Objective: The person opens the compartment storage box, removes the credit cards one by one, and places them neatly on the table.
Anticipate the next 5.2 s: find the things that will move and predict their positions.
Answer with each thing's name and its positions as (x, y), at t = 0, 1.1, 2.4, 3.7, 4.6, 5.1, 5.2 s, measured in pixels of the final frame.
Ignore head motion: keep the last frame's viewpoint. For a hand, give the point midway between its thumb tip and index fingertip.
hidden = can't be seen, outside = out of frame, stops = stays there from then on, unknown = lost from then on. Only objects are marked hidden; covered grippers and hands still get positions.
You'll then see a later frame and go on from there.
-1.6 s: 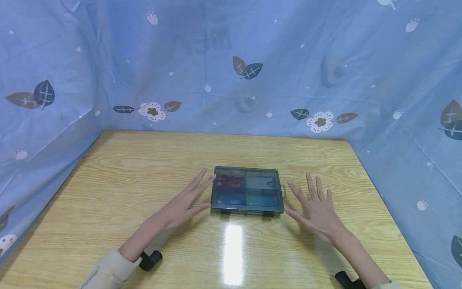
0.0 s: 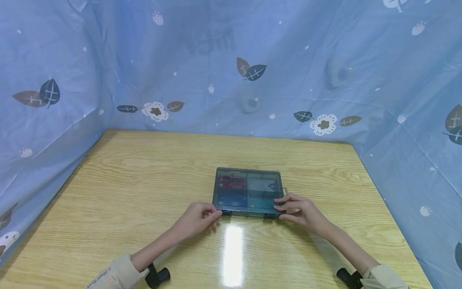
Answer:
left hand: (221, 220) (230, 216) (244, 229) (279, 220) (263, 233) (226, 204) (223, 200)

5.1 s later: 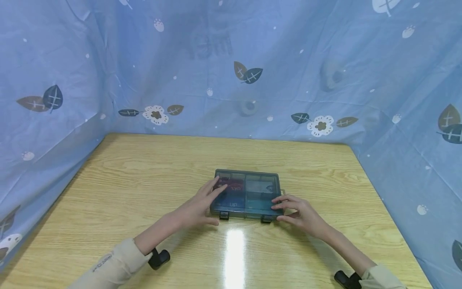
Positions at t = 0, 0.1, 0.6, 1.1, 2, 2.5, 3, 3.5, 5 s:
translucent gray compartment box with hinged lid: (246, 193) (246, 193) (246, 193) (246, 191) (247, 179) (246, 177) (246, 178) stops
left hand: (225, 205) (221, 201) (219, 194) (218, 183) (220, 146) (220, 154) (220, 158) (220, 161) (219, 165)
right hand: (276, 216) (277, 215) (286, 204) (283, 216) stops

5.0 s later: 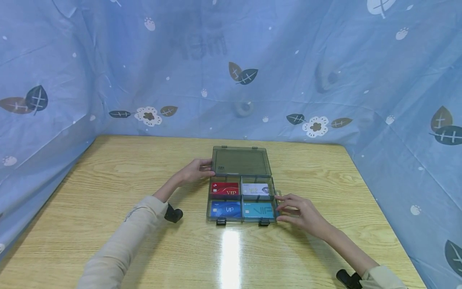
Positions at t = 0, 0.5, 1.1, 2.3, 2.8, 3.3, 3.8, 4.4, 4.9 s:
left hand: (214, 167) (213, 167) (208, 175) (213, 208) (216, 212) (216, 215) (216, 211) (216, 216) (211, 215)

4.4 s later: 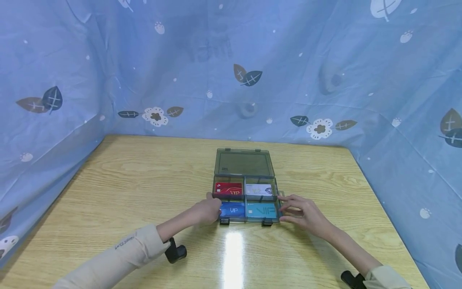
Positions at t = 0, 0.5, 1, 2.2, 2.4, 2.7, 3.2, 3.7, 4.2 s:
dark blue VIP card: (230, 210) (230, 210) (232, 208) (224, 203) (219, 201) (210, 195) (193, 187) (188, 182) (187, 176)
left hand: (219, 215) (215, 214) (222, 211) (217, 202) (212, 200) (202, 195) (185, 186) (180, 181) (180, 175)

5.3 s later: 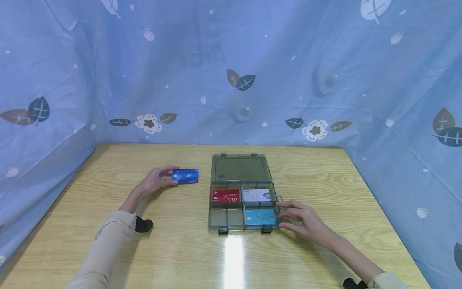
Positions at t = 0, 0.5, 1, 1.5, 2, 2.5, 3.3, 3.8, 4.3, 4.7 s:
left hand: (178, 175) (180, 176) (179, 175) (177, 169) (184, 174) (203, 192) (216, 196) (218, 199) stops

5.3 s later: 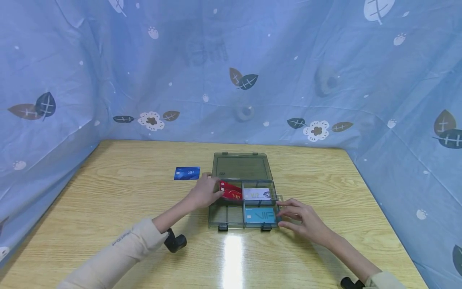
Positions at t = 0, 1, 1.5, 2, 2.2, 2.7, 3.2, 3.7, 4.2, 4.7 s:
red VIP card: (230, 190) (226, 190) (225, 189) (225, 189) (222, 188) (214, 188) (203, 189) (186, 190) (175, 190) (180, 191)
left hand: (223, 188) (221, 188) (218, 188) (217, 188) (214, 188) (205, 188) (193, 188) (176, 190) (166, 190) (171, 189)

